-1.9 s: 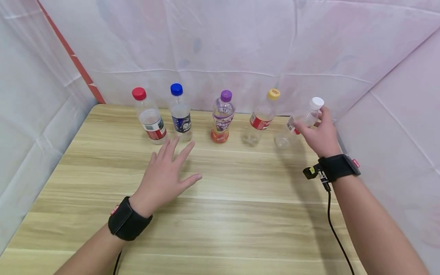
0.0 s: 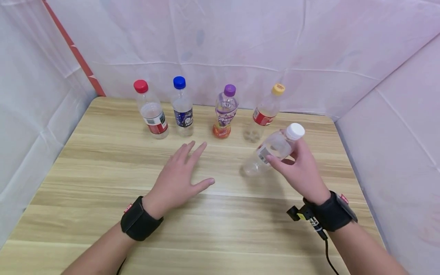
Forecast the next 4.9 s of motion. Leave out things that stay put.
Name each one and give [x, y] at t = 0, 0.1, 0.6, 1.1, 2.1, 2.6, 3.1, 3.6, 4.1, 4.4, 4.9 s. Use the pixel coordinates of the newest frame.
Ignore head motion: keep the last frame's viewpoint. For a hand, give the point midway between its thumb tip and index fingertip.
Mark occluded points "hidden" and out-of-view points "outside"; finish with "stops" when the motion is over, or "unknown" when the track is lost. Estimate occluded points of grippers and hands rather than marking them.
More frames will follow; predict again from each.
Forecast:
clear bottle with red and white label: [271, 151] [265, 152] [239, 162] [232, 164] [229, 170] [229, 171] stops
white bottle cap: [296, 131] [289, 132] [266, 138] [261, 139] [259, 151] [260, 153] [260, 157] stops
left hand: [216, 162] [219, 164] [229, 167] [231, 173] [227, 179] [226, 179] [228, 184] stops
right hand: [282, 143] [277, 145] [251, 152] [242, 156] [264, 149] [261, 155] [261, 160] [260, 157] [261, 163] [262, 164] [262, 160]

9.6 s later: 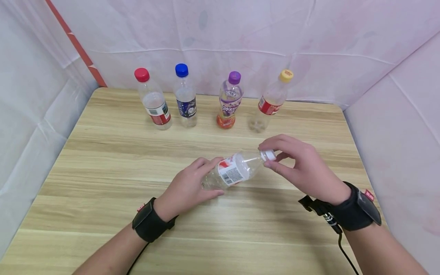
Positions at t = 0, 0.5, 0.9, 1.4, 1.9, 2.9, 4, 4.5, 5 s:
clear bottle with red and white label: [233, 170] [234, 170] [234, 170] [233, 172] [231, 165] [228, 161] [238, 166] [244, 164] [274, 154]
white bottle cap: [269, 156] [269, 156] [269, 154] [273, 157] [286, 165] [268, 192] stops
left hand: [230, 178] [231, 178] [231, 179] [231, 179] [227, 175] [225, 171] [237, 176] [244, 175] [238, 175]
right hand: [270, 158] [271, 147] [271, 156] [276, 161] [291, 171] [272, 197] [266, 171] [253, 162] [285, 151]

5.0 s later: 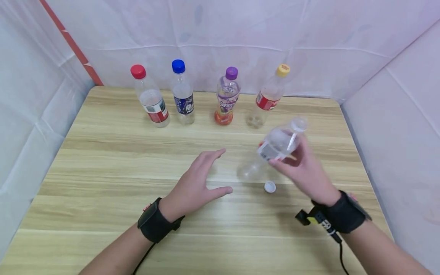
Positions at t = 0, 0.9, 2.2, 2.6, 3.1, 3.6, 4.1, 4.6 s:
clear bottle with red and white label: [272, 149] [310, 106] stops
clear bottle with red label and yellow cap: [267, 99] [267, 99] [267, 99] [267, 97] [277, 100] [253, 143] [231, 158] [230, 161]
left hand: [236, 171] [226, 167] unknown
right hand: [283, 145] [321, 102] [283, 80] [274, 88] [283, 92] [260, 136] [238, 154] [259, 140]

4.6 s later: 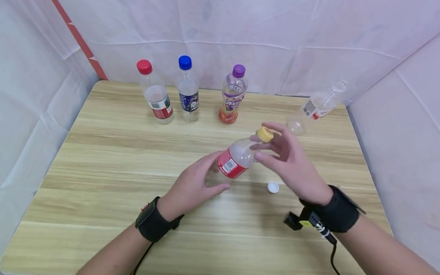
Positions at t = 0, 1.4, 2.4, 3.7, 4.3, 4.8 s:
left hand: [235, 171] [226, 170] stops
right hand: [266, 140] [266, 140] [269, 151] [270, 156] [269, 147] [269, 155]

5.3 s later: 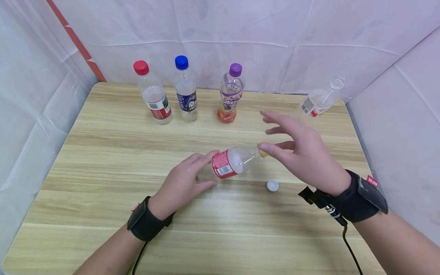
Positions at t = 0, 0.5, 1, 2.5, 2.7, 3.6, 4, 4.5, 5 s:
right hand: [267, 134] [266, 153] [266, 150] [265, 146] [266, 152] [267, 138] [266, 151] [265, 152] [264, 141]

